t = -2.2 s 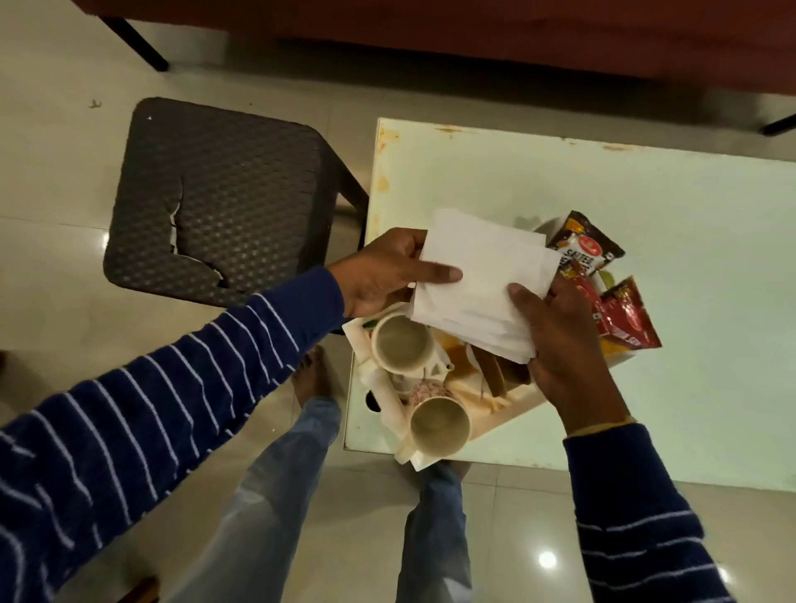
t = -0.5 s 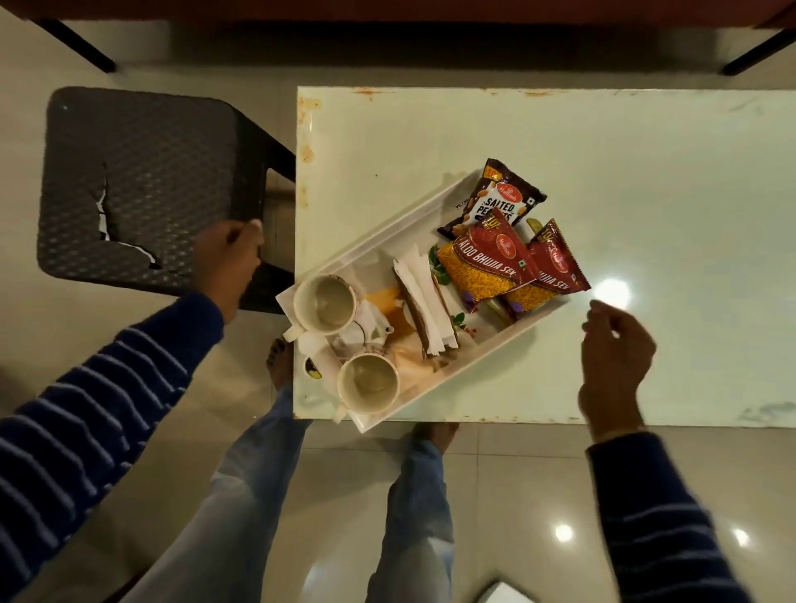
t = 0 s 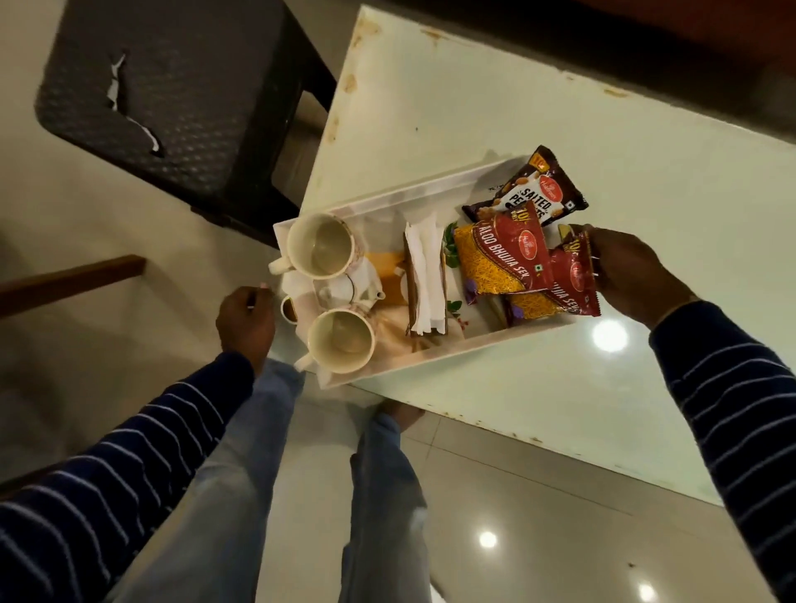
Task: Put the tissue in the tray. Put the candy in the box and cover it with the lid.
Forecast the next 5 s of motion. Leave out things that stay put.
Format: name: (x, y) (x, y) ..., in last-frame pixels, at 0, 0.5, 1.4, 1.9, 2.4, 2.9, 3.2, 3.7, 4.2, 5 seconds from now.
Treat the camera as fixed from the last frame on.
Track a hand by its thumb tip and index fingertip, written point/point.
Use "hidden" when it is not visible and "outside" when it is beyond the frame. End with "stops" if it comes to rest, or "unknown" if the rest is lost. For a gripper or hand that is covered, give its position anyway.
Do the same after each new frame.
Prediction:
stack of white tissues: (425, 275) (445, 281) (695, 306) (697, 312) (719, 319) stops
white serving tray with mugs and snacks: (429, 274) (442, 279) (699, 310) (693, 315) (682, 311) stops
left hand: (265, 290)/(276, 304) (299, 284)/(313, 286) (552, 243)/(546, 256) (556, 259)/(540, 275) (572, 248)/(552, 245) outside outside outside outside outside
right hand: (572, 228)/(554, 235) (587, 261)/(576, 255) outside outside outside outside outside outside outside outside

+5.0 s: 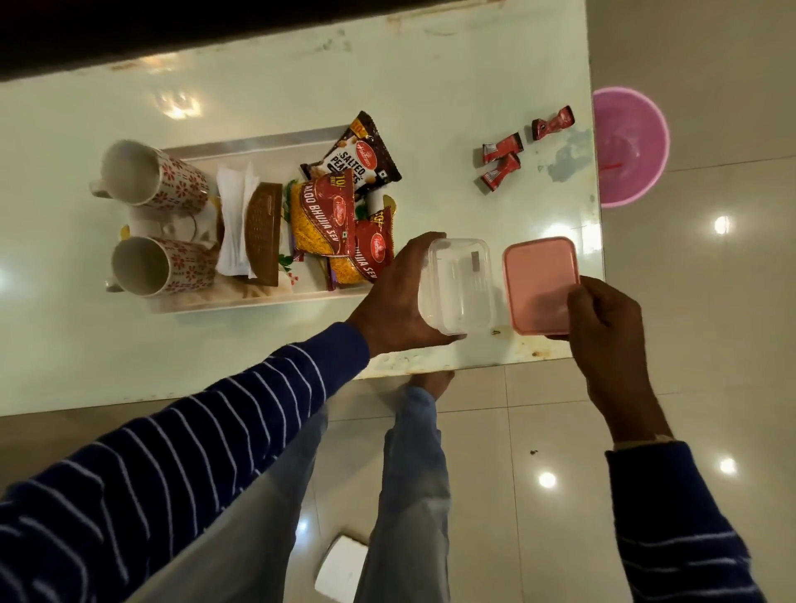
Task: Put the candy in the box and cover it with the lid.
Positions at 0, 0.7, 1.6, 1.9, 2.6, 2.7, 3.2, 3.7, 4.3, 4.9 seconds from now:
clear plastic box: (458, 286) (462, 244) (461, 222) stops
pink lid: (542, 286) (538, 283) (520, 270) (520, 270) (520, 270) (520, 270) (520, 270) (526, 263) (539, 230) (454, 211)
red wrapped candy: (500, 173) (500, 173) (510, 173) (443, 229) (443, 229) (443, 229) (443, 229) (443, 229) (443, 229) hidden
red wrapped candy: (502, 148) (502, 148) (502, 148) (502, 148) (452, 231) (456, 238) (456, 238) (456, 238) (456, 238) hidden
dark red wrapped candy: (553, 123) (553, 123) (553, 123) (553, 123) (553, 123) (553, 123) (538, 153) (451, 209) (451, 209) hidden
left hand: (467, 336)/(442, 240) (470, 288)/(420, 209) (468, 265)/(427, 186) (466, 266)/(429, 187) (468, 267)/(430, 189) (466, 268)/(431, 189) (466, 270)/(435, 190) (472, 264)/(435, 188) (477, 258)/(424, 189) (470, 249)/(423, 185)
right hand: (580, 293)/(553, 291) (574, 279)/(576, 280) (507, 175)/(502, 162) (476, 178)/(479, 155) (472, 211)/(473, 189) (491, 176)/(491, 163) (534, 147)/(530, 144) (506, 236)/(545, 222) (548, 233)/(556, 199) (464, 206)/(485, 173)

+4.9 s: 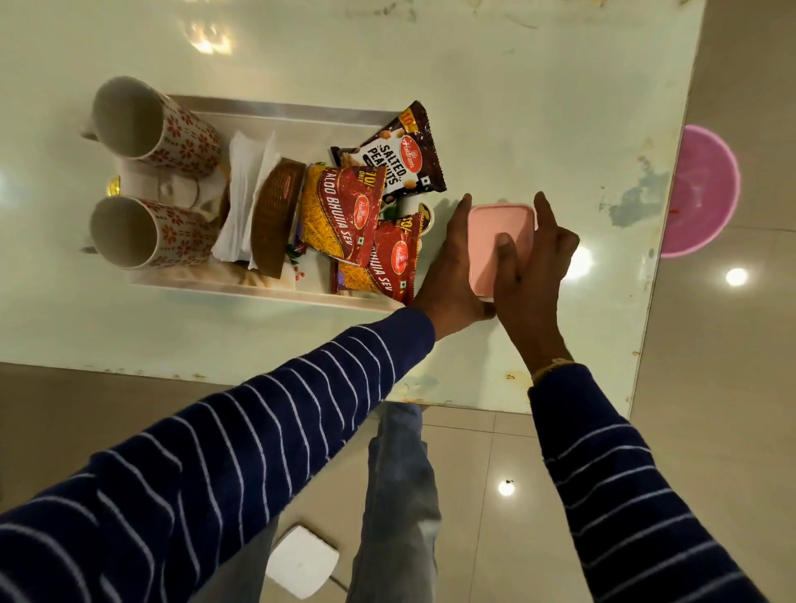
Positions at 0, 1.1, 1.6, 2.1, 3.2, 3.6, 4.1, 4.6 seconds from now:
clear plastic box: (498, 252) (497, 229) (502, 242) (520, 257) (496, 265) (490, 249) (480, 248) (481, 245)
pink lid: (501, 249) (498, 218) (504, 231) (537, 242) (502, 246) (487, 242) (478, 243) (475, 242)
left hand: (504, 286)/(466, 202) (468, 186)/(480, 165) (487, 196)/(486, 193) (488, 283)/(492, 194) (446, 248)/(468, 215) (444, 262)/(466, 241) (473, 309)/(490, 293) (494, 337)/(507, 296)
right hand: (508, 237)/(540, 204) (467, 301)/(499, 252) (475, 287)/(502, 247) (515, 305)/(571, 243) (500, 299)/(528, 247) (520, 276)/(515, 252) (532, 250)/(514, 243) (531, 239)/(505, 244)

